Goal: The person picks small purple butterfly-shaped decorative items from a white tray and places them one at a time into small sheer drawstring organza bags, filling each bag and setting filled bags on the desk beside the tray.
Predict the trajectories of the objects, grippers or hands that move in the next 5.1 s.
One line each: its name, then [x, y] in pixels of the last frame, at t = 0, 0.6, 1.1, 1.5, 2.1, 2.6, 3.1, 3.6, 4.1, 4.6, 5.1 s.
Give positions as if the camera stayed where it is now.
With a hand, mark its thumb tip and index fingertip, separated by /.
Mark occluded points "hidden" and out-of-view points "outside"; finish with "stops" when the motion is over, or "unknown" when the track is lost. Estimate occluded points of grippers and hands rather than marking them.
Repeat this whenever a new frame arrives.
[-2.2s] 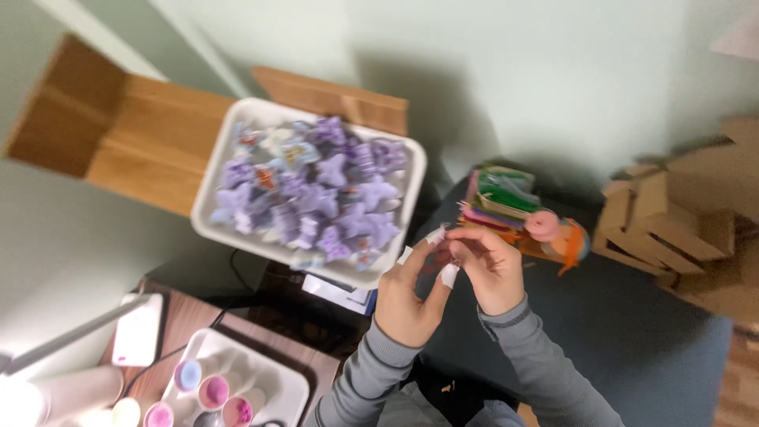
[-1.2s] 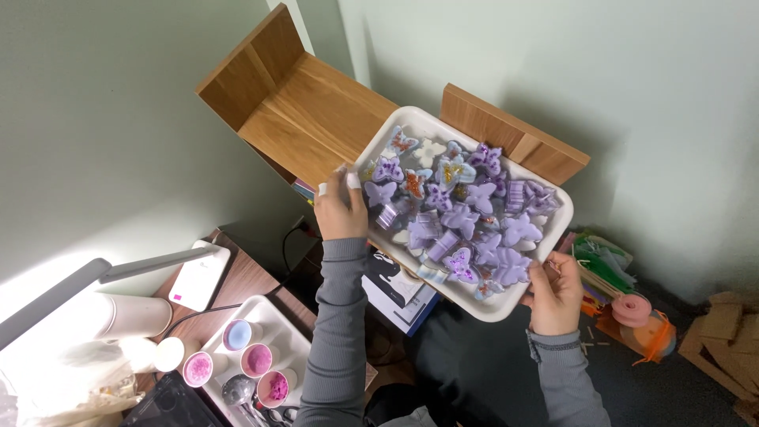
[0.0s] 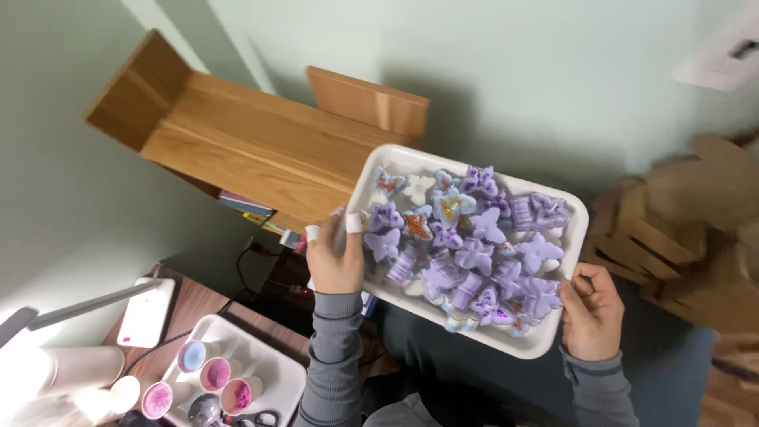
white tray of butterfly ornaments: [465, 249] [518, 321] [490, 319] [482, 311] [484, 301] [497, 304] stops
sheer gray organza bag: hidden hidden hidden hidden hidden hidden hidden hidden [513, 206] [511, 215] [520, 221]
left hand: [354, 217]/[339, 210] [432, 281]/[424, 286] [423, 286]/[417, 291] [416, 278]/[411, 282] [418, 274]/[411, 282] [435, 278]/[427, 288] [463, 257]/[454, 249] [507, 209]/[510, 189] [505, 212]/[505, 204] [504, 218]/[502, 206] [510, 203]/[502, 197]
right hand: [565, 284]/[566, 270] [596, 360]/[599, 353] [551, 351]/[555, 346] [541, 344]/[547, 341] [547, 327]/[552, 324] [562, 326]/[565, 323] [572, 290]/[576, 289] [529, 207]/[530, 199] [521, 216]/[517, 213] [512, 228]/[512, 227] [535, 218]/[538, 215]

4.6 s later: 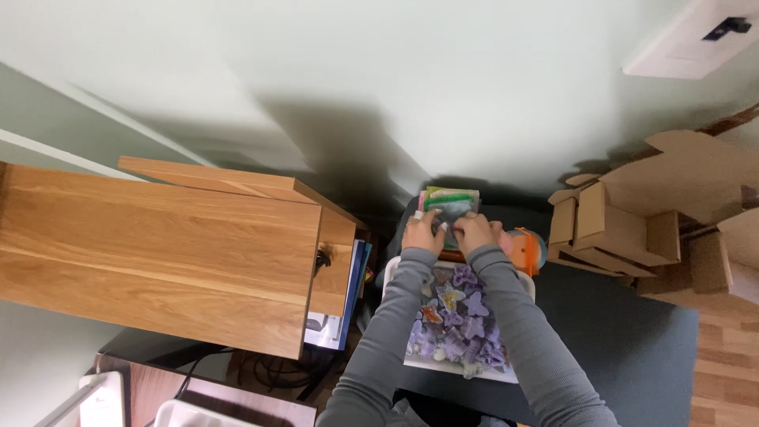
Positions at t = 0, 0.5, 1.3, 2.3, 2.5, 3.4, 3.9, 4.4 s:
sheer gray organza bag: [451, 218] [456, 237] [467, 302] [463, 342] [462, 345] [457, 352] [444, 349] [428, 332]
left hand: [442, 228]/[438, 212] [440, 220]/[430, 213] [446, 325]/[447, 324] [448, 342]/[447, 337] [451, 342]/[450, 334] [452, 350]/[444, 337] [434, 348]/[432, 342] [417, 326]/[416, 314]
right hand: [456, 231]/[455, 229] [474, 230]/[476, 226] [495, 323]/[510, 305] [474, 342]/[471, 342] [474, 346]/[473, 344] [468, 360]/[470, 353] [473, 339]/[467, 333] [441, 325]/[450, 295]

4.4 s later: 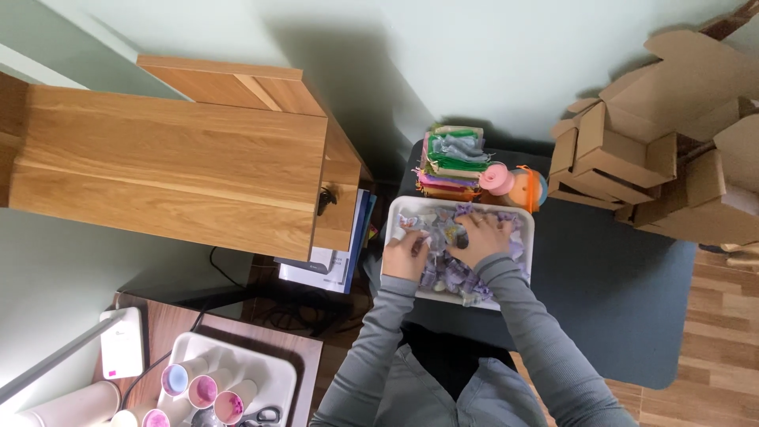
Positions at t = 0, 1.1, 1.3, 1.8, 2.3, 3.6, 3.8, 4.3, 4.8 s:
sheer gray organza bag: [436, 250] [445, 257] [446, 259] [447, 257] [453, 253] [474, 258] stops
pale blue and gold butterfly: [453, 234] [454, 242] [452, 245] [452, 246] [453, 248] [471, 249] [474, 252] [473, 256] [475, 263]
left hand: [426, 244]/[424, 234] [435, 239]/[433, 233] [440, 240]/[439, 236] [443, 237]/[440, 237] [442, 230]/[442, 231] [456, 240]/[455, 233] [458, 239]/[456, 232] [458, 235]/[455, 233] [463, 232]/[459, 225]
right hand: [449, 250]/[457, 222] [455, 269]/[453, 238] [456, 270]/[452, 239] [464, 269]/[455, 253] [455, 265]/[456, 241] [503, 240]/[504, 238] [504, 236]/[505, 233] [511, 234]/[511, 232] [514, 229]/[515, 229]

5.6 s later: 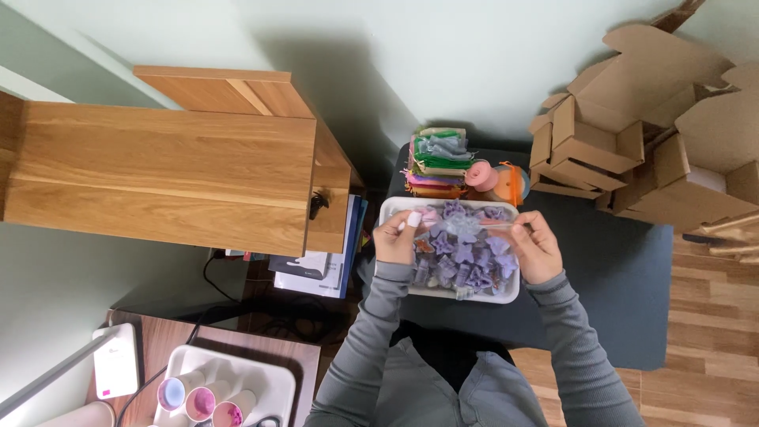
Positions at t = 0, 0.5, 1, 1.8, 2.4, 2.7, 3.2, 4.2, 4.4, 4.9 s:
sheer gray organza bag: [463, 234] [461, 242] [491, 252] [542, 237] [537, 227] [546, 233] stops
sheer gray organza bag: hidden hidden hidden hidden hidden [441, 147] [433, 153] [457, 203] [456, 210] [449, 203]
pale blue and gold butterfly: [463, 242] [462, 248] [491, 256] [543, 239] stops
left hand: [416, 215]/[421, 213] [424, 209]/[426, 196] [480, 260]/[487, 241] [528, 256]/[511, 232] [466, 219]/[456, 211] [433, 183]/[427, 164] [429, 170]/[420, 151] [432, 193]/[429, 188] [430, 198]/[427, 193] [424, 199]/[426, 190]
right hand: [517, 226]/[514, 225] [528, 220]/[521, 216] [547, 213]/[536, 212] [556, 243]/[560, 237] [528, 221]/[541, 210] [459, 179]/[458, 169] [440, 158]/[440, 156] [488, 200]/[487, 191] [486, 207]/[485, 199] [460, 202]/[468, 183]

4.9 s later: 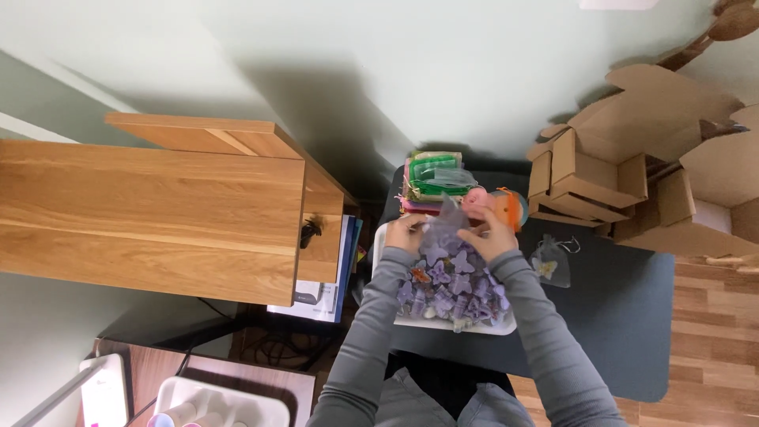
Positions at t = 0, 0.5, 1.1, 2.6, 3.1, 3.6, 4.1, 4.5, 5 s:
sheer gray organza bag: [448, 232] [480, 232] [486, 256] [467, 281] [459, 277] [458, 284] [448, 275] [434, 270] [429, 266]
left hand: [422, 227]/[425, 217] [426, 217]/[420, 207] [469, 256]/[467, 241] [457, 282]/[460, 276] [454, 280]/[446, 275] [469, 320]/[457, 258] [454, 299]/[444, 248] [440, 288]/[417, 241] [435, 285]/[409, 239]
right hand: [460, 232]/[468, 211] [506, 227]/[511, 221] [503, 246]/[509, 245] [477, 274]/[475, 267] [467, 277]/[473, 266] [473, 279]/[478, 263] [472, 269]/[476, 261] [451, 272]/[463, 253] [454, 265]/[468, 243]

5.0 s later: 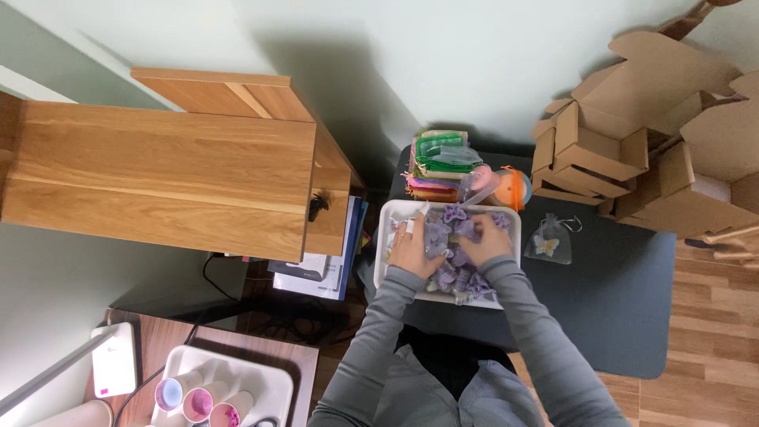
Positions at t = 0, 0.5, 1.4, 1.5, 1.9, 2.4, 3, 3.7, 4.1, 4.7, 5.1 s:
sheer gray organza bag: [436, 238] [453, 239] [455, 239] [455, 239] [456, 239] [454, 240] [457, 242] [471, 240] [472, 243] [471, 247] [475, 255]
purple butterfly ornament: [470, 234] [482, 232] [474, 235] [472, 235] [459, 241] [454, 242] [460, 248] [467, 254] [467, 259] [466, 259] [474, 262]
left hand: [442, 258]/[418, 212] [458, 258]/[436, 208] [459, 262]/[443, 207] [458, 260]/[442, 207] [455, 254]/[442, 207] [460, 248]/[442, 203] [466, 225]/[436, 202] [454, 236]/[450, 232] [452, 224]/[449, 225] [426, 210]/[434, 217] [433, 213]/[440, 220]
right hand: [461, 240]/[474, 220] [488, 245]/[495, 216] [479, 223]/[481, 231] [478, 222]/[479, 232] [462, 234]/[469, 240] [459, 243]/[466, 236] [451, 262]/[458, 232] [482, 236]/[491, 213] [498, 221]/[485, 222] [522, 222]/[502, 221] [538, 229]/[519, 235]

